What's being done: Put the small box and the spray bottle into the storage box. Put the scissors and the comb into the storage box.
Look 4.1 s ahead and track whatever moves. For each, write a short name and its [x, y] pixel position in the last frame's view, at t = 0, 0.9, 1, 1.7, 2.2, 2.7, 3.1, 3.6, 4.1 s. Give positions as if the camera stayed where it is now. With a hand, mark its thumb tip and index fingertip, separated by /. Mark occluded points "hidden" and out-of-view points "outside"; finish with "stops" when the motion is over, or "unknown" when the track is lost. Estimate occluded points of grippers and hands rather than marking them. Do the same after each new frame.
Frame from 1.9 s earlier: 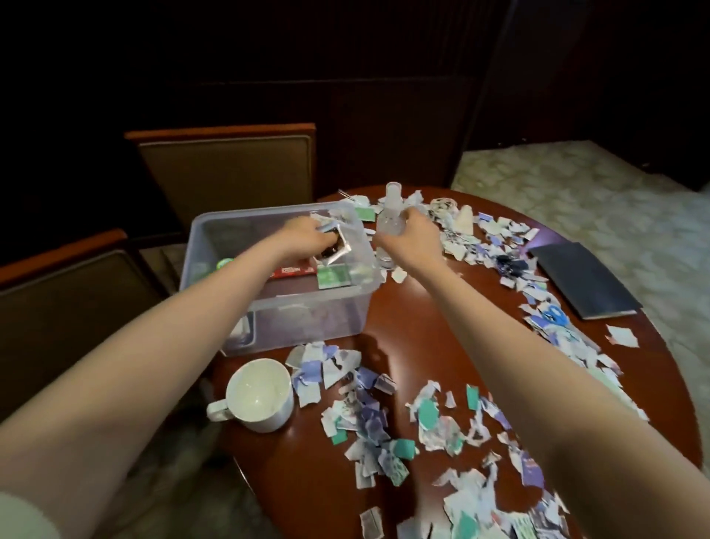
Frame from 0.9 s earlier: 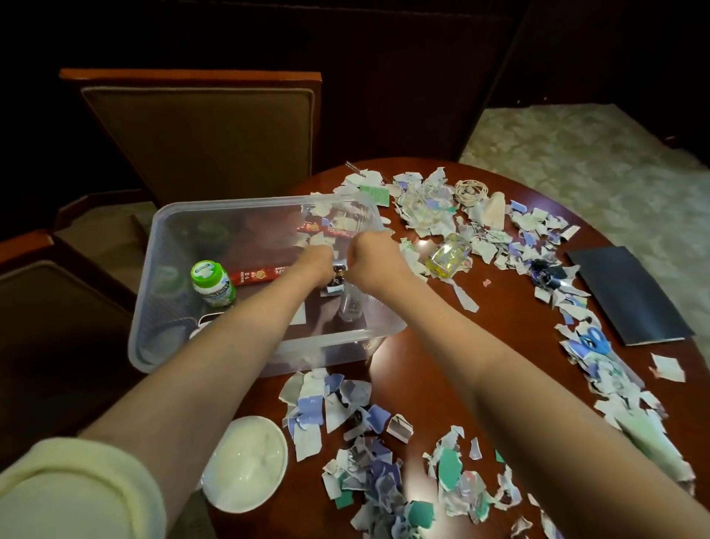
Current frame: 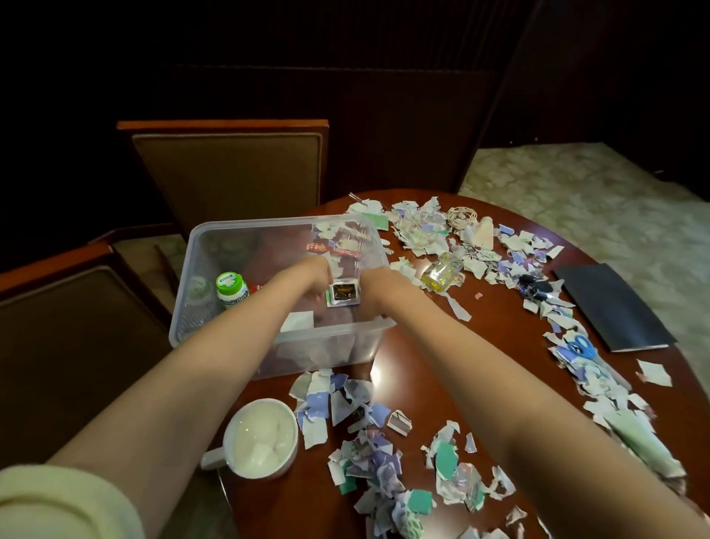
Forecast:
blue-handled scissors: [585, 350] [585, 350] [585, 350] [585, 350] [585, 350] [594, 361] [570, 355] [535, 347] hidden
pale green tube: [643, 441] [643, 441] [643, 441] [632, 431] [623, 424] [612, 414] [620, 391] [600, 355] [478, 295]
left hand: [316, 286]/[327, 287] [414, 269]/[427, 271] [443, 274]/[457, 277] [564, 364]/[569, 375] [585, 364]/[589, 362] [589, 362]/[594, 345] [586, 375]/[580, 352] [582, 329]/[563, 319] [470, 266]/[451, 274]
right hand: [368, 306]/[366, 291] [472, 329]/[476, 334] [485, 341]/[486, 334] [642, 435]/[641, 422] [629, 439]/[646, 412] [613, 425]/[628, 399] [615, 394]/[642, 377] [597, 353]/[609, 353] [478, 307]/[480, 299]

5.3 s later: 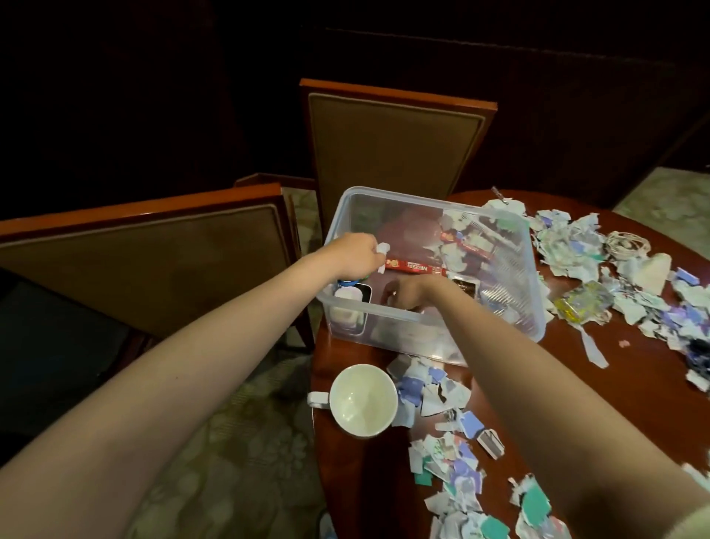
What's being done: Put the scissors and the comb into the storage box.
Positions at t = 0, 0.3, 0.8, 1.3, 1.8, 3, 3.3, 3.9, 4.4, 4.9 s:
blue-handled scissors: [348, 283] [354, 288] [365, 289] [380, 295] [389, 296] [427, 277] [418, 278] [404, 285] [405, 293] [408, 284]
left hand: [380, 251]/[372, 260] [383, 257]/[373, 269] [404, 266]/[388, 269] [416, 289]/[405, 283] [447, 286]/[427, 289] [404, 264]/[411, 255] [398, 267]/[396, 258] [367, 257]/[376, 250] [387, 285]/[384, 267] [392, 271]/[392, 262]
right hand: [395, 308]/[384, 307] [396, 309]/[387, 299] [407, 278]/[388, 268] [465, 365]/[455, 371] [472, 399]/[440, 387] [431, 269]/[433, 271] [422, 277]/[415, 269] [419, 288]/[418, 287] [420, 284]/[421, 268] [419, 280]/[422, 277]

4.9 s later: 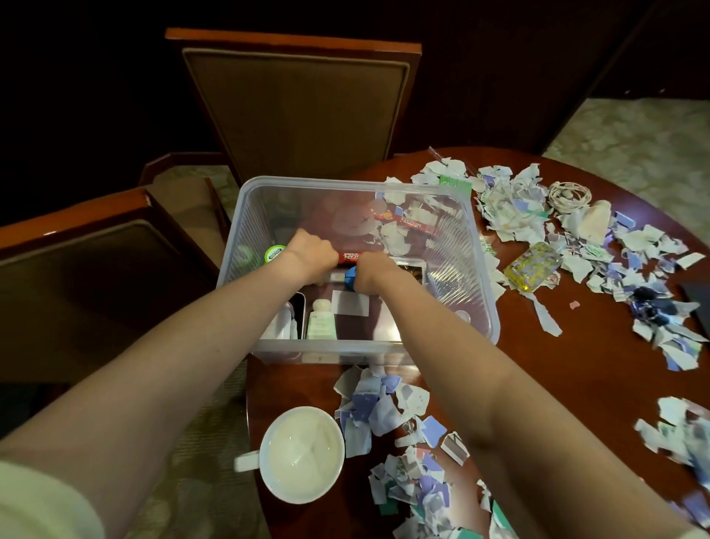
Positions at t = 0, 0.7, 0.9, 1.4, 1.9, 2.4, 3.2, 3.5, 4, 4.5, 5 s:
yellow spray bottle: [532, 267] [532, 267] [532, 267] [532, 267] [532, 267] [535, 268] [521, 269] [530, 266] [587, 238] [498, 194] [431, 255]
silver packet with dark contents: hidden hidden hidden hidden [484, 292] [484, 292] [471, 276] [500, 276] [573, 275] [440, 242] [379, 259]
left hand: [325, 271]/[324, 257] [312, 260]/[315, 250] [328, 249]/[331, 246] [444, 225]/[439, 230] [536, 249]/[542, 265] [486, 286]/[475, 267] [474, 274]/[469, 251] [501, 261]/[504, 241] [564, 245]/[570, 230] [444, 210]/[448, 201] [385, 239]/[388, 232]
right hand: [358, 277]/[362, 270] [366, 278]/[370, 274] [370, 256]/[375, 262] [516, 232]/[514, 239] [612, 298]/[621, 309] [557, 283]/[557, 293] [519, 273]/[554, 265] [543, 263]/[551, 271] [582, 250]/[577, 241] [496, 172]/[509, 169] [415, 243]/[420, 209]

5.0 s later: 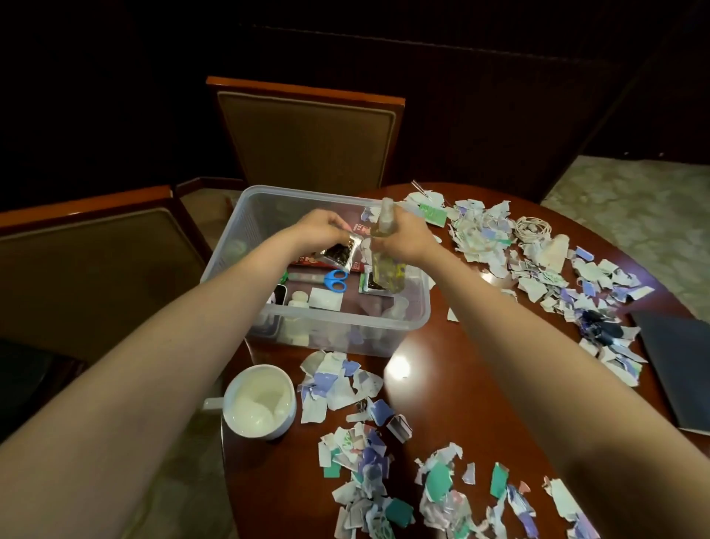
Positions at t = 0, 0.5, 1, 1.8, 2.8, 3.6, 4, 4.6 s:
yellow spray bottle: [387, 256] [385, 286] [389, 297] stops
silver packet with dark contents: [341, 252] [333, 268] [368, 273] stops
red coffee stick sachet: [365, 230] [365, 230] [365, 230] [365, 230] [365, 230] [377, 223] [383, 219] [381, 179]
white comb: hidden hidden hidden hidden [399, 218] [393, 217] [408, 197] [404, 157]
left hand: [348, 238]/[353, 234] [328, 253]/[340, 250] [364, 261]/[361, 254] [367, 256]/[373, 253] [356, 209]/[361, 212] [373, 231]/[372, 230] [373, 206]/[373, 207] [366, 172]/[364, 170]
right hand: [370, 241]/[379, 218] [382, 276]/[385, 275] [385, 274]/[389, 264] [393, 220]/[407, 228] [409, 214]/[409, 217] [408, 228]/[405, 226] [420, 202]/[423, 204] [421, 162]/[418, 161]

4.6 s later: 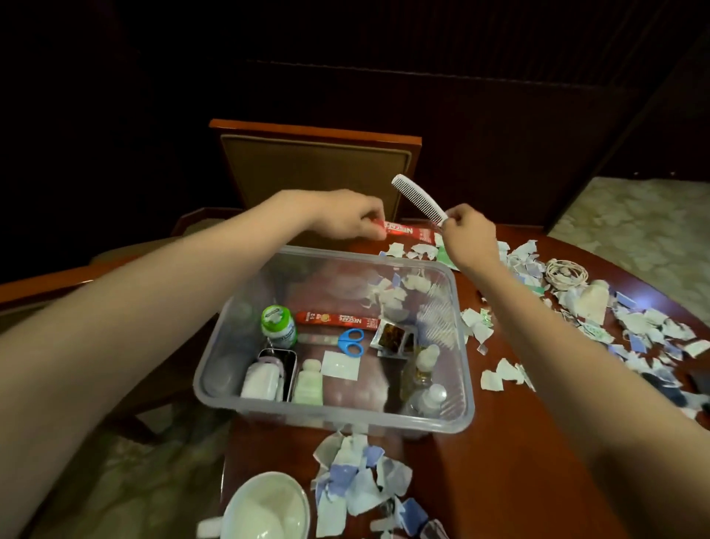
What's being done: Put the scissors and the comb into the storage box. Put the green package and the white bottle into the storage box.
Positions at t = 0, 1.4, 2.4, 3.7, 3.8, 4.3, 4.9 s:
red coffee stick sachet: [402, 231] [344, 324] stops
white comb: [425, 203] [342, 297] [346, 320] stops
small clear plastic box: [504, 282] [504, 282] [504, 282] [504, 282] [504, 282] [501, 277] [516, 274]
left hand: [388, 231]/[384, 226] [301, 279]/[307, 270] [339, 277]/[332, 268] [467, 255]/[468, 255] [465, 256]/[471, 247] [452, 275]/[464, 249] [466, 272]/[467, 253]
right hand: [450, 215]/[444, 212] [371, 305]/[374, 306] [372, 290]/[362, 287] [511, 273]/[519, 257] [507, 272]/[526, 251] [498, 284]/[522, 266] [514, 283]/[541, 264]

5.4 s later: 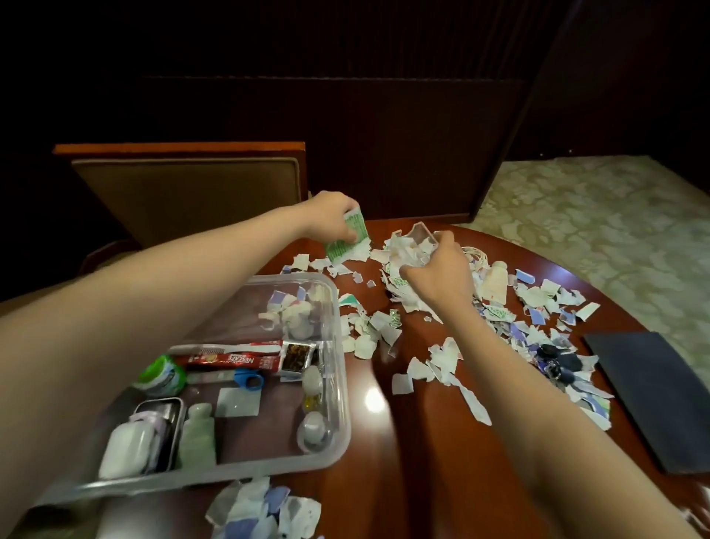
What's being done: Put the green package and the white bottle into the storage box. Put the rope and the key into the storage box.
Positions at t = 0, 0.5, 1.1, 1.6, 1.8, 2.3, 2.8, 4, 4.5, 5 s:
green packet: [347, 237] [276, 261] [163, 349] [185, 406] [194, 402] [240, 367] [291, 345] hidden [304, 364] hidden
small clear plastic box: [414, 252] [340, 253] [233, 332] [269, 395] [281, 404] [284, 407] [288, 400] hidden hidden hidden
left hand: [358, 235]/[356, 225] [289, 259]/[291, 223] [175, 339]/[187, 319] [198, 393]/[217, 362] [207, 382]/[229, 353] [235, 354]/[238, 336] [285, 340]/[287, 334] [414, 291]/[421, 295] [490, 326]/[492, 329] [495, 298]/[496, 277]
right hand: [402, 264]/[431, 238] [326, 283]/[355, 239] [207, 361]/[243, 304] [219, 393]/[248, 329] [242, 405]/[271, 361] [249, 378]/[276, 359] [304, 288]/[297, 299] [459, 363]/[458, 374] [550, 384]/[554, 389] [550, 374]/[566, 346]

